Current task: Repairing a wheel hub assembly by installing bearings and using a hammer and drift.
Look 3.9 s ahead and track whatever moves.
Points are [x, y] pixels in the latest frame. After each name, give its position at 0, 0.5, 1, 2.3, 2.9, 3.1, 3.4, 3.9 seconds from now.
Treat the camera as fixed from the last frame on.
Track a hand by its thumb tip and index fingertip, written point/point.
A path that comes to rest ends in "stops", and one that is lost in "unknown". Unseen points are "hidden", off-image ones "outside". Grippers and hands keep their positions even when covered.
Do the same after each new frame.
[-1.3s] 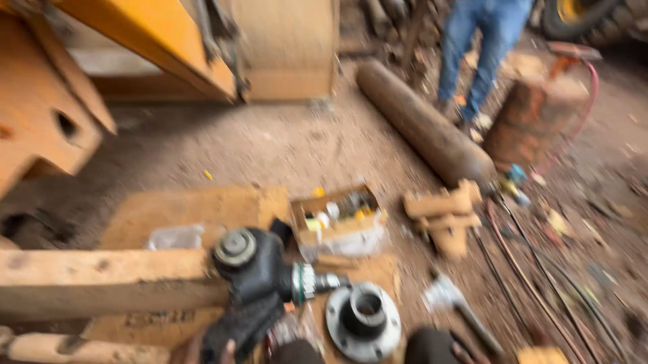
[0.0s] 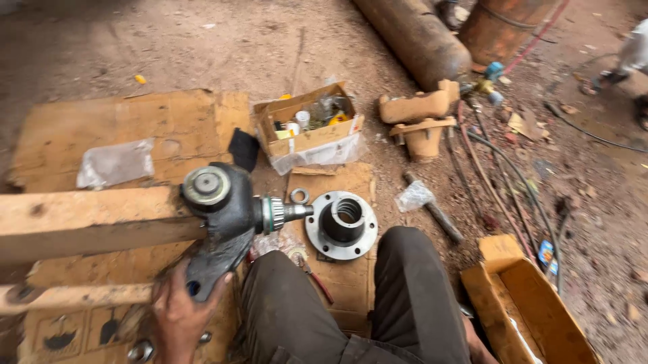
left hand: [225, 275]/[188, 260] [227, 280]/[186, 266] [221, 281]/[184, 266] [221, 280]/[183, 267] [228, 269]/[192, 257] [231, 265]/[195, 250] [308, 245]/[284, 221] [340, 260]/[318, 261]

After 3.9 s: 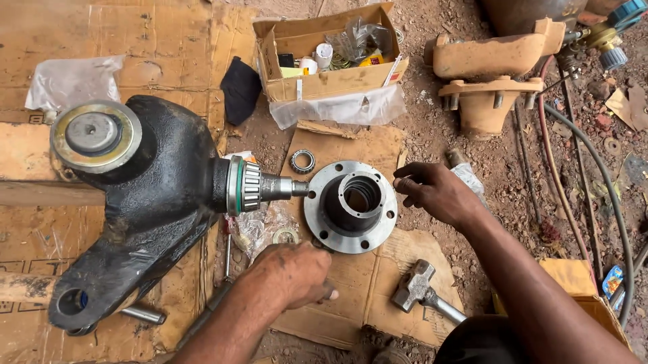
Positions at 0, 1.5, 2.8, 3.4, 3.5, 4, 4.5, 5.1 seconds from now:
open cardboard parts box: [329, 59] [329, 59] [329, 59] [329, 59] [329, 59] [313, 79] [314, 83] [312, 87]
left hand: [332, 299]/[302, 289] [291, 306]/[294, 282] unknown
right hand: [396, 180]/[396, 173] [384, 201]/[386, 188] [322, 189]/[341, 167] [328, 183]/[332, 166] [321, 192]/[335, 173] stops

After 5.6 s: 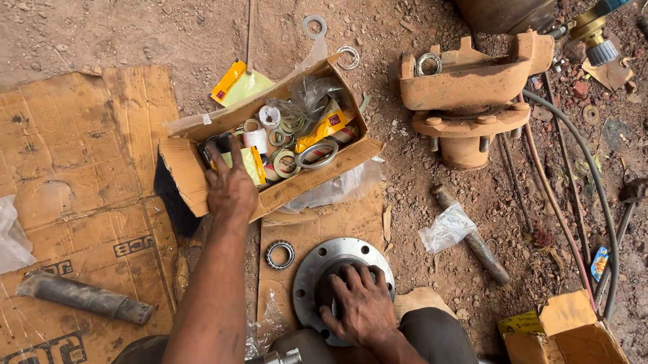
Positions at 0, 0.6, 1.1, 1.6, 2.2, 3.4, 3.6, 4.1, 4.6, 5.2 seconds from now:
open cardboard parts box: [273, 142] [270, 135] [271, 135] [279, 136] [277, 131] [274, 136] [289, 141] stops
orange bearing carton: hidden hidden hidden hidden hidden [314, 111] [298, 97] outside outside [471, 323]
square yellow parts packet: [246, 165] [228, 154] stops
small black and orange box: [216, 147] [234, 149] [247, 151] [233, 163] [233, 163] hidden hidden hidden hidden hidden
clear plastic bag of small parts: [312, 95] [312, 95] [312, 95] [312, 95] [323, 90] [273, 118] stops
left hand: [237, 181]/[226, 138] [245, 150]/[215, 128] [260, 161]/[234, 140] [278, 186]/[278, 168] [320, 148]/[333, 98] [314, 118]/[301, 116] [298, 109]/[289, 107] outside/[354, 352] outside outside
right hand: [324, 311]/[335, 277] [325, 309]/[335, 276] [325, 312]/[335, 278] [323, 310]/[334, 277] [326, 306]/[336, 273] [328, 310]/[336, 278] [324, 306]/[332, 272] [324, 308]/[334, 271] outside [559, 353]/[556, 331]

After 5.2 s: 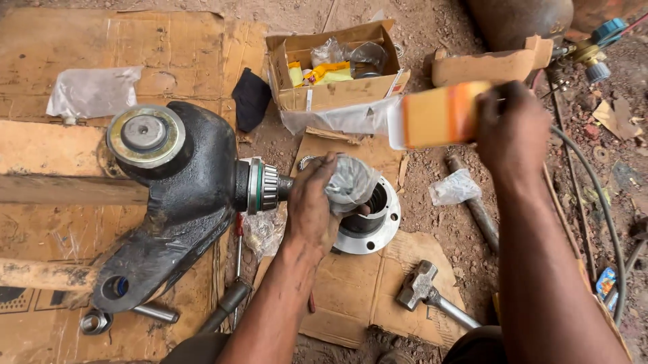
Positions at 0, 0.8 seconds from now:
orange bearing carton: [440, 115] [387, 141]
plastic-wrapped bearing: [350, 183] [370, 173]
left hand: [322, 156]/[344, 161] [321, 147]/[315, 130]
right hand: [487, 91]/[490, 97] [370, 153]/[366, 156]

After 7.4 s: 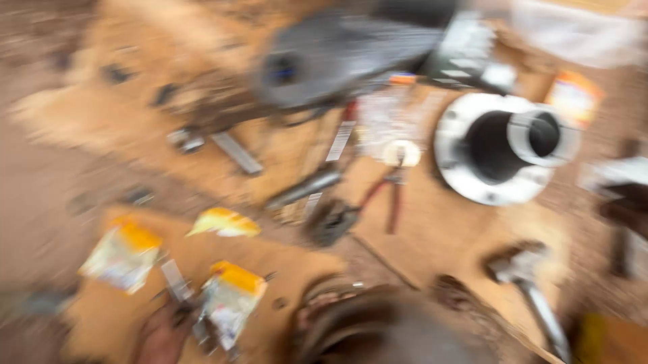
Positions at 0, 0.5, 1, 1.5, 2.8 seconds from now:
left hand: [193, 330]/[190, 324] [340, 207]/[330, 195] [598, 52]/[593, 38] [619, 5]/outside outside
right hand: [604, 199]/[602, 188] [528, 129]/[550, 98] [514, 110]/[532, 98] [516, 108]/[532, 90] [502, 119]/[515, 105]

